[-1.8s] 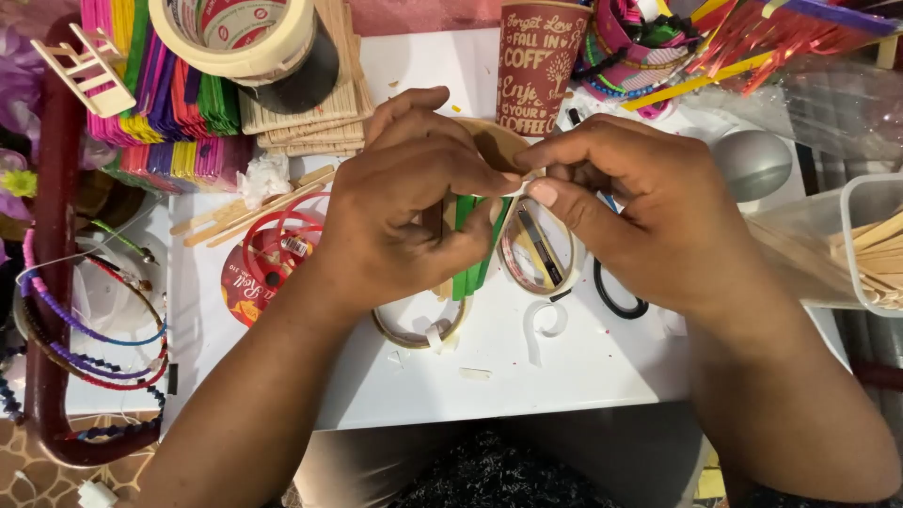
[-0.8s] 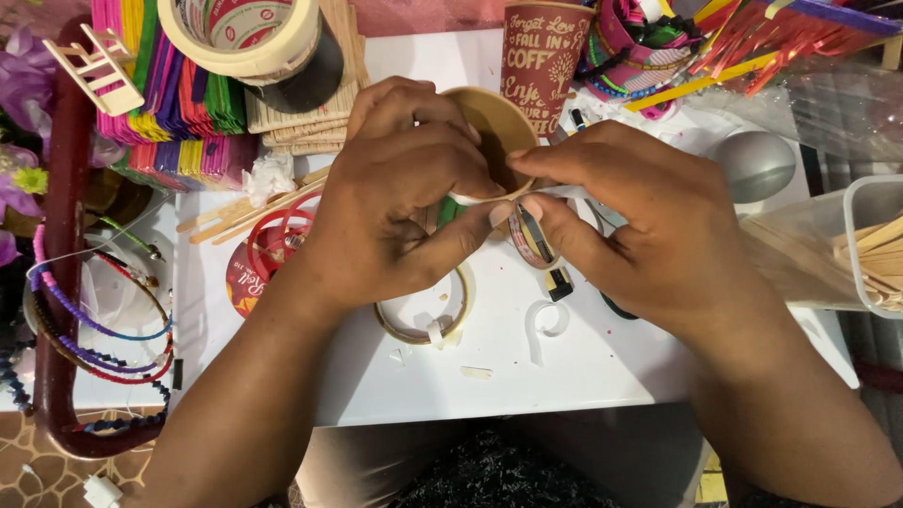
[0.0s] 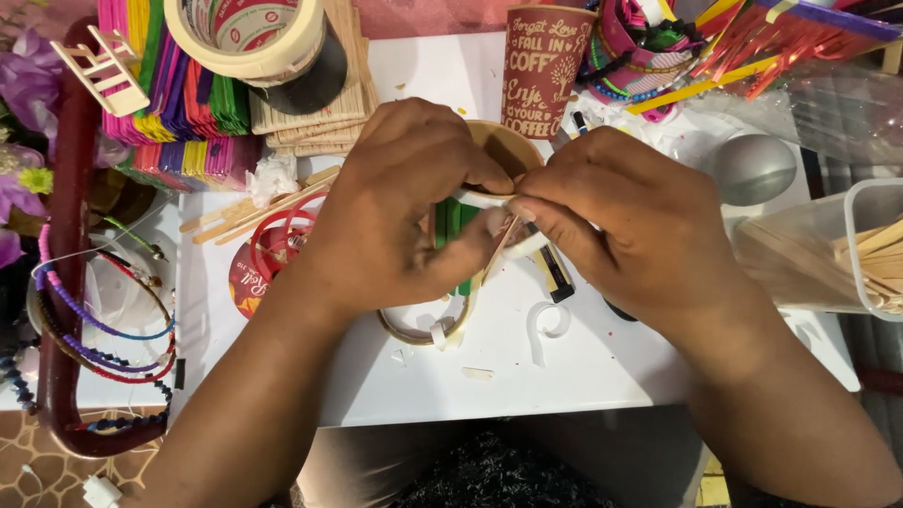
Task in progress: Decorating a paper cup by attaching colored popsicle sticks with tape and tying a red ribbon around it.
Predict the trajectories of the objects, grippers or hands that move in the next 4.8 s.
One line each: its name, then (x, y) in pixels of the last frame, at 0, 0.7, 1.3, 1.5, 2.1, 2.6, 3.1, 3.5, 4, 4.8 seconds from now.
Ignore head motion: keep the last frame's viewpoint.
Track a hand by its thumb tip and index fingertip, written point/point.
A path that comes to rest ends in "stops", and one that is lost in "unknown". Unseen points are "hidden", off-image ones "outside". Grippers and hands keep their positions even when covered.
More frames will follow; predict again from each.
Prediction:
paper cup covered with green and plain popsicle sticks: (480, 205) (481, 210) (483, 214) (481, 218) (495, 232) (493, 240) (475, 270) (471, 231) (505, 226) (498, 231)
thin roll of white tape: (531, 237) (584, 204) (596, 203) (590, 207) (593, 217) (591, 219) (584, 220) stops
left hand: (502, 212)/(502, 188) (491, 197)/(497, 192) (497, 199)/(517, 153) (519, 193)/(525, 132) (520, 186)/(547, 148) (510, 187)/(555, 124) (501, 198)/(523, 100) (460, 147)/(474, 93) (523, 218)/(508, 115) (507, 244)/(497, 244)
right hand: (519, 202)/(522, 186) (533, 183)/(534, 172) (544, 179)/(538, 160) (541, 184)/(533, 169) (543, 180)/(539, 181) (541, 186)/(538, 191) (534, 205)/(538, 199) (555, 192)/(568, 193) (548, 210)/(542, 199) (555, 233)/(545, 230)

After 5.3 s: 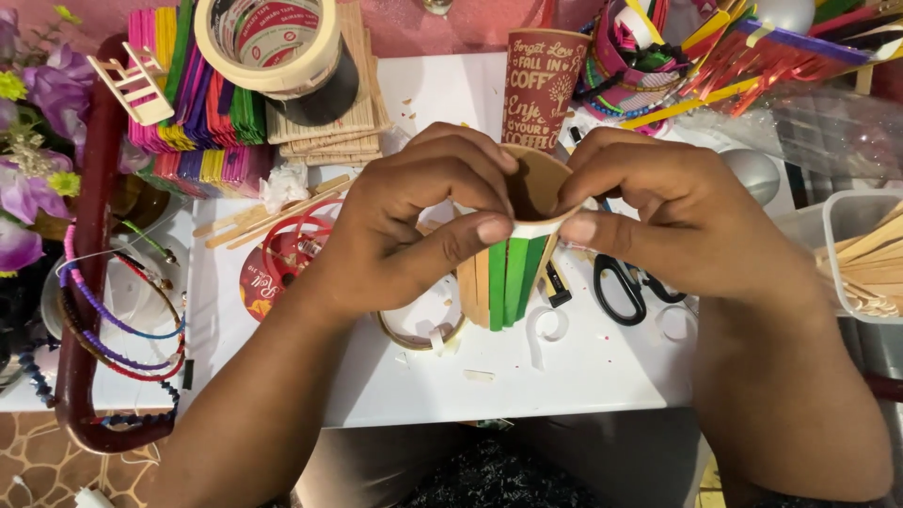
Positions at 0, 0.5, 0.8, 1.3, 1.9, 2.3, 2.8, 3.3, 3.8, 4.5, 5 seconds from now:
paper cup covered with green and plain popsicle sticks: (511, 243) (505, 187) (522, 164) (505, 129) (458, 122) (437, 124) (436, 128) (442, 148) (466, 136) (545, 154) (517, 207)
left hand: (504, 224)/(502, 229) (510, 201)/(511, 110) (507, 261)/(485, 81) (469, 142)/(538, 152) (481, 191)/(516, 138) (461, 206)/(518, 171) (459, 211)/(519, 176) (464, 253)/(514, 197) (438, 208)/(527, 192) (563, 253)/(522, 146) (491, 205)/(481, 79)
right hand: (565, 229)/(563, 221) (585, 173)/(583, 179) (624, 126)/(616, 133) (559, 205)/(552, 144) (518, 242)/(516, 181) (543, 248)/(532, 195) (534, 243)/(511, 208) (535, 263)/(512, 236) (527, 264)/(503, 236) (550, 219)/(565, 151) (518, 251)/(535, 151)

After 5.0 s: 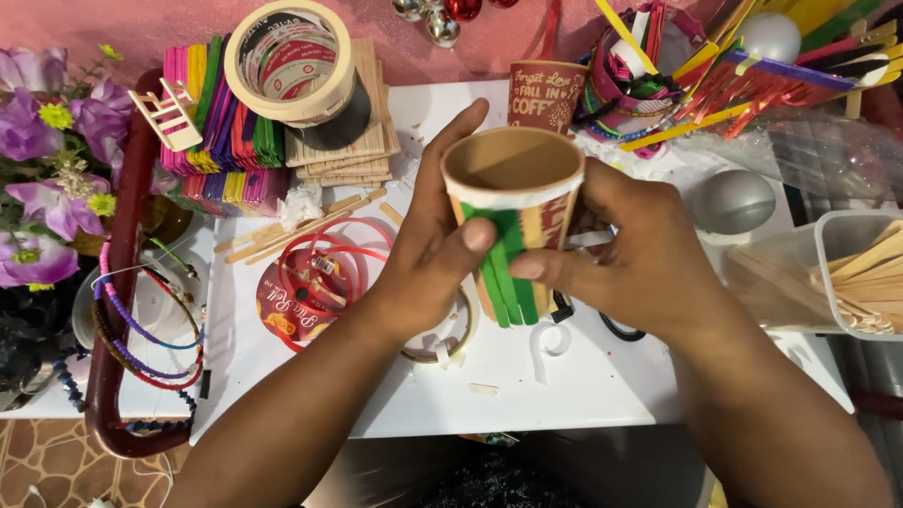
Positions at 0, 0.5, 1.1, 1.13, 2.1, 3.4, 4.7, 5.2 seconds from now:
paper cup covered with green and plain popsicle sticks: (514, 226) (503, 241) (513, 193) (513, 193) (511, 209) (482, 190) (589, 368) (580, 413)
thin roll of white tape: (587, 243) (587, 243) (587, 243) (587, 243) (587, 243) (587, 243) (491, 354) (413, 223)
left hand: (486, 225)/(480, 110) (503, 213)/(502, 123) (519, 215)/(523, 155) (519, 214)/(524, 157) (522, 218)/(535, 184) (469, 204)/(452, 176) (531, 343)/(519, 307) (440, 222)/(439, 199)
right hand: (516, 266)/(531, 174) (558, 231)/(557, 203) (540, 226)/(556, 247) (540, 230)/(554, 247) (533, 237)/(537, 250) (618, 206)/(593, 138) (696, 271)/(760, 156) (561, 432)/(545, 352)

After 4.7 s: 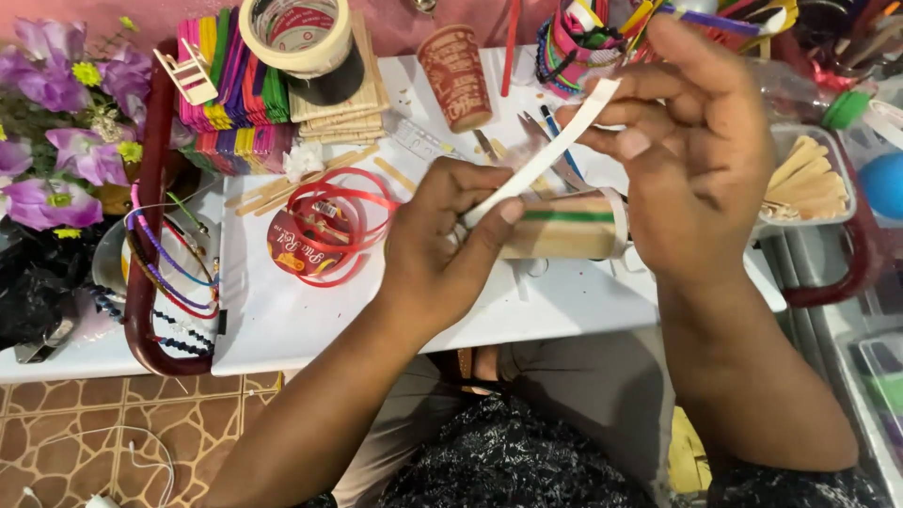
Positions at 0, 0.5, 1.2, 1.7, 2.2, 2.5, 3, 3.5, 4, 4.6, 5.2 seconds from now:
paper cup covered with green and plain popsicle sticks: (557, 226) (557, 299) (610, 91) (523, 64) (477, 46) (467, 63) (483, 106) (469, 110) (499, 113) (527, 95) (527, 101)
thin roll of white tape: (480, 214) (412, 127) (375, 171) (377, 144) stops
left hand: (511, 208)/(500, 186) (433, 128)/(431, 109) (410, 188)/(394, 159) (503, 135)/outside (449, 74)/(461, 69) (463, 71)/(476, 87) (503, 171)/(458, 48) (485, 138)/(469, 78) (523, 158)/(512, 86) (534, 175)/(554, 105) (531, 188)/(545, 102)
right hand: (630, 131)/(665, 34) (545, 334)/(527, 266) (643, 87)/(620, 36) (602, 34)/(592, 7) (507, 182)/(543, 43) (488, 165)/(515, 72) (536, 135)/(525, 117) (509, 155)/(519, 142) (565, 128)/(565, 73) (589, 89)/(574, 93) (583, 105)/(574, 102)

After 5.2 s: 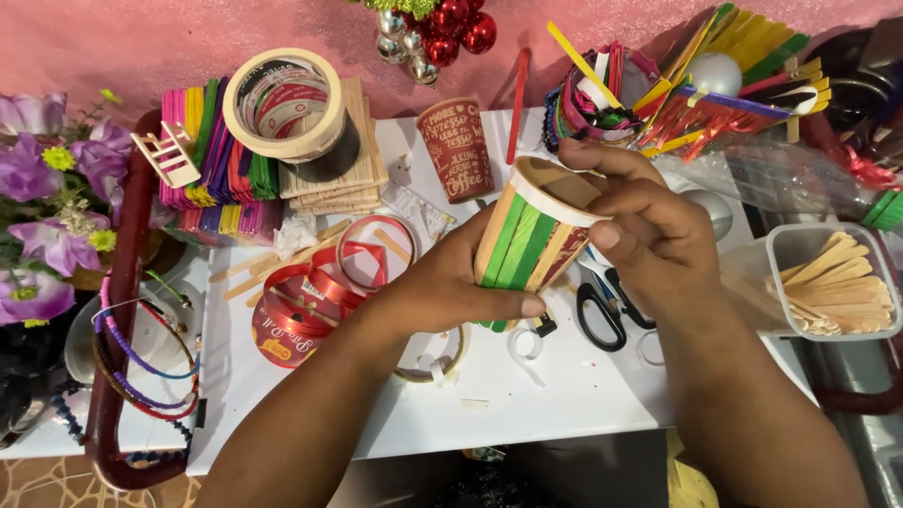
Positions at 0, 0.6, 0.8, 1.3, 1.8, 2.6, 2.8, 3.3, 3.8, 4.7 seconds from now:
paper cup covered with green and plain popsicle sticks: (536, 240) (531, 251) (517, 265) (518, 252) (448, 201) (401, 179) (372, 157) (455, 221) (440, 193) (419, 166)
yellow and black utility knife: (543, 323) (543, 323) (543, 323) (543, 323) (543, 323) (525, 267) (545, 259) (599, 228) (587, 236) (539, 251)
left hand: (538, 310)/(554, 203) (528, 317)/(561, 225) (509, 285)/(555, 221) (440, 210)/(529, 193) (514, 269)/(487, 154) (470, 248)/(455, 178) (444, 230)/(423, 144) (530, 280)/(505, 170) (515, 265)/(493, 162) (490, 226)/(467, 173)
right hand: (598, 228)/(588, 222) (605, 234)/(580, 224) (588, 244)/(563, 242) (603, 214)/(597, 211) (566, 242)/(557, 254) (527, 281)/(536, 261) (559, 277)/(545, 284) (573, 242)/(575, 237) (579, 251)/(555, 243) (555, 272)/(537, 211)

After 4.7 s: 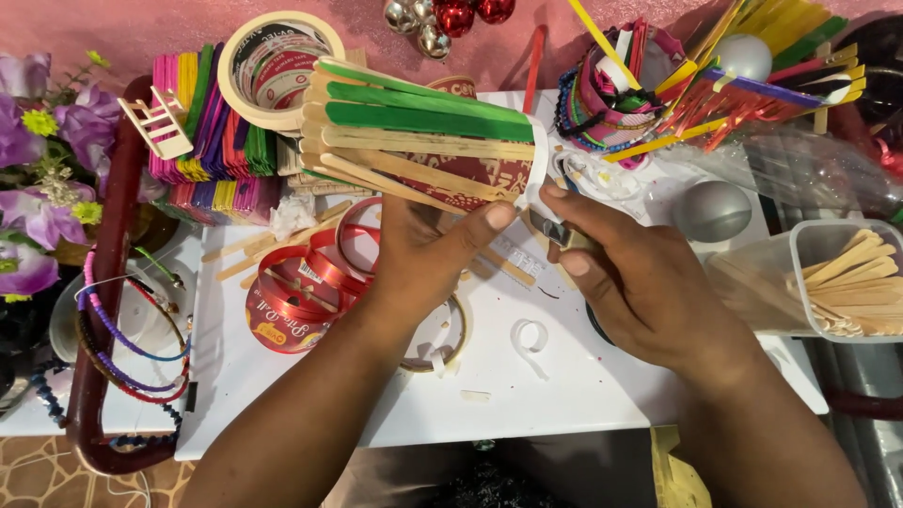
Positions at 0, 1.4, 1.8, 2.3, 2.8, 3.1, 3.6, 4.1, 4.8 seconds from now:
paper cup covered with green and plain popsicle sticks: (430, 141) (436, 140) (437, 139) (512, 131) (541, 119) (515, 103) (474, 107) (444, 111) (452, 107)
yellow and black utility knife: (560, 236) (560, 231) (562, 230) (661, 235) (649, 239) (660, 273) (571, 242) (554, 239) (552, 238)
left hand: (504, 209)/(481, 150) (511, 203)/(487, 149) (510, 207)/(491, 156) (527, 235)/(501, 132) (544, 236)/(550, 195) (521, 222)/(523, 194) (516, 224)/(511, 194) (518, 214)/(499, 175) (515, 210)/(467, 138)
right hand: (571, 260)/(554, 195) (565, 250)/(545, 194) (564, 252)/(548, 194) (592, 220)/(622, 182) (587, 220)/(619, 202) (661, 222)/(624, 136) (561, 277)/(554, 213) (551, 267)/(550, 199) (548, 262)/(542, 198)

